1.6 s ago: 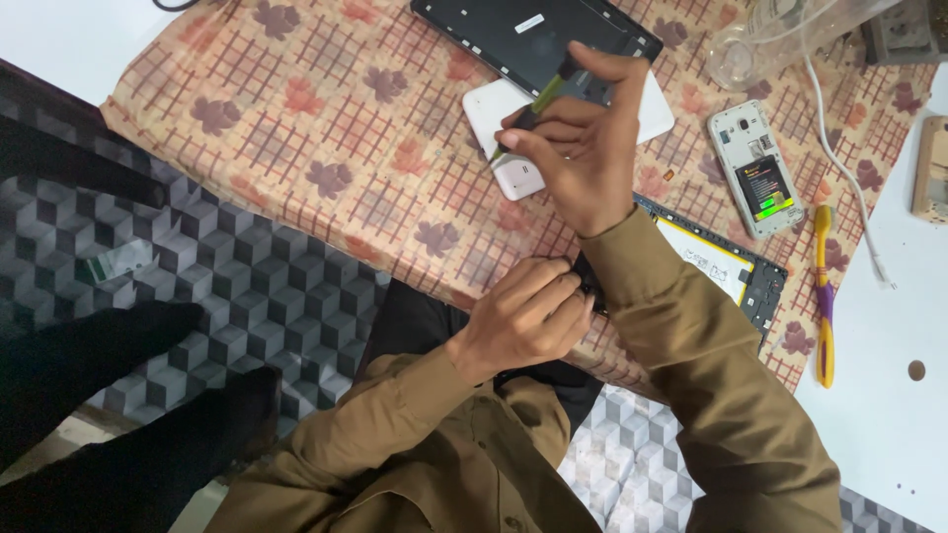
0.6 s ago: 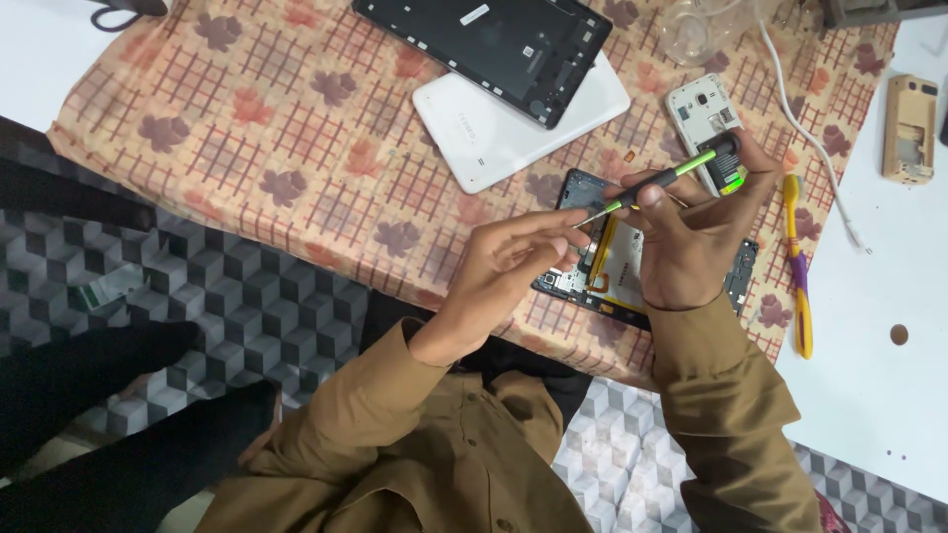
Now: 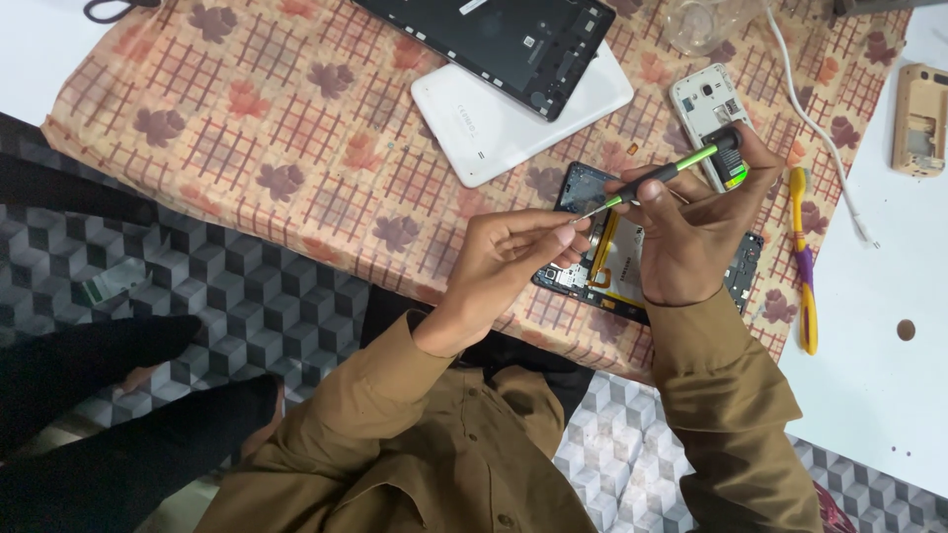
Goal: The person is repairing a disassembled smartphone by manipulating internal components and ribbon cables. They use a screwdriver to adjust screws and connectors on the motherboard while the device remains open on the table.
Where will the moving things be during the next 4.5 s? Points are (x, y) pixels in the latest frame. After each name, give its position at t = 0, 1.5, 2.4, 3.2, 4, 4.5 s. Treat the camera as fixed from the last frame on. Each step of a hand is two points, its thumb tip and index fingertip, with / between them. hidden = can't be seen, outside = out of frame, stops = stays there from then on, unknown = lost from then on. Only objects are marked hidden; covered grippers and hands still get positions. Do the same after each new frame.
green and black precision screwdriver: (661, 175) (670, 187) (664, 183) (641, 193) (616, 198) (623, 196)
left hand: (567, 237)/(584, 223) (568, 241)/(578, 224) (570, 283)/(572, 266) (564, 295)/(563, 277) stops
right hand: (649, 182)/(725, 142) (651, 191)/(756, 156) (634, 198)/(730, 166) (620, 208)/(705, 170) (591, 210)/(660, 178) (589, 209)/(676, 165)

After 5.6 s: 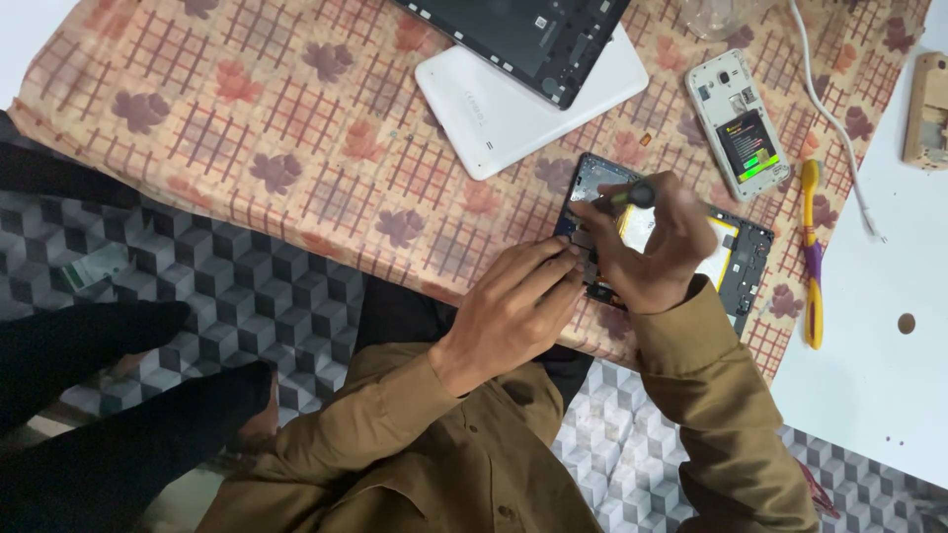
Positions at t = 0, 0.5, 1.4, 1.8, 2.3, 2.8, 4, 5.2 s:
green and black precision screwdriver: (616, 200) (635, 186) (629, 190) (620, 190) (608, 193) (616, 181) (619, 177) (639, 147)
left hand: (572, 289)/(574, 272) (573, 286)/(573, 272) (573, 287)/(571, 272) (571, 288)/(570, 273) (572, 285)/(572, 268) (571, 284)/(573, 268) (569, 287)/(569, 268) (588, 303)/(574, 267)
right hand: (579, 198)/(676, 184) (620, 186)/(686, 154) (604, 197)/(678, 167) (604, 198)/(646, 172) (612, 207)/(627, 179) (601, 203)/(647, 160) (582, 205)/(658, 148) (605, 169)/(710, 106)

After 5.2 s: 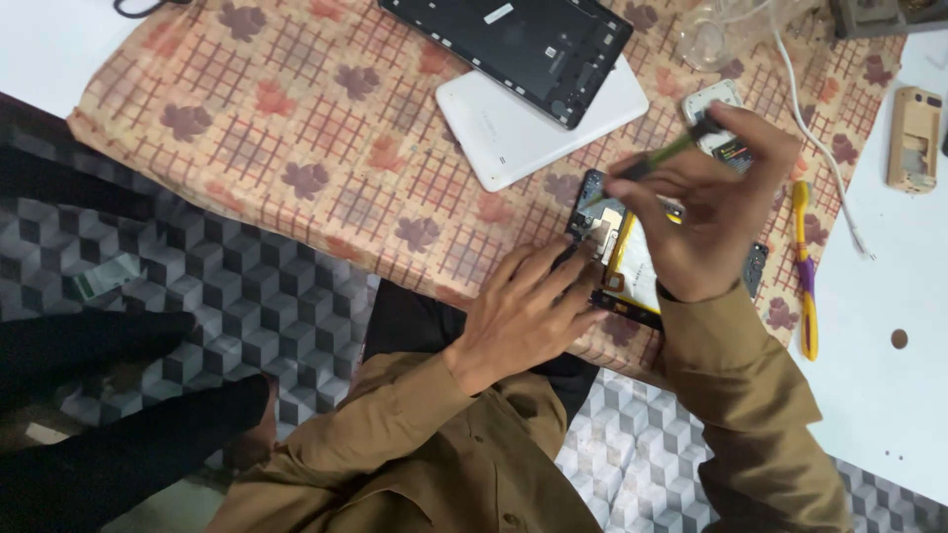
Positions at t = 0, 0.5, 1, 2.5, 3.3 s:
green and black precision screwdriver: (652, 160) (469, 75) (440, 75) (693, 199) (690, 203)
left hand: (601, 312)/(588, 277) (583, 310)/(579, 290) (578, 308)/(570, 293) (608, 266)/(599, 228) (611, 251)/(606, 243)
right hand: (619, 181)/(716, 122) (450, 99)/(498, 16) (429, 83)/(467, 4) (686, 204)/(768, 179) (683, 205)/(764, 178)

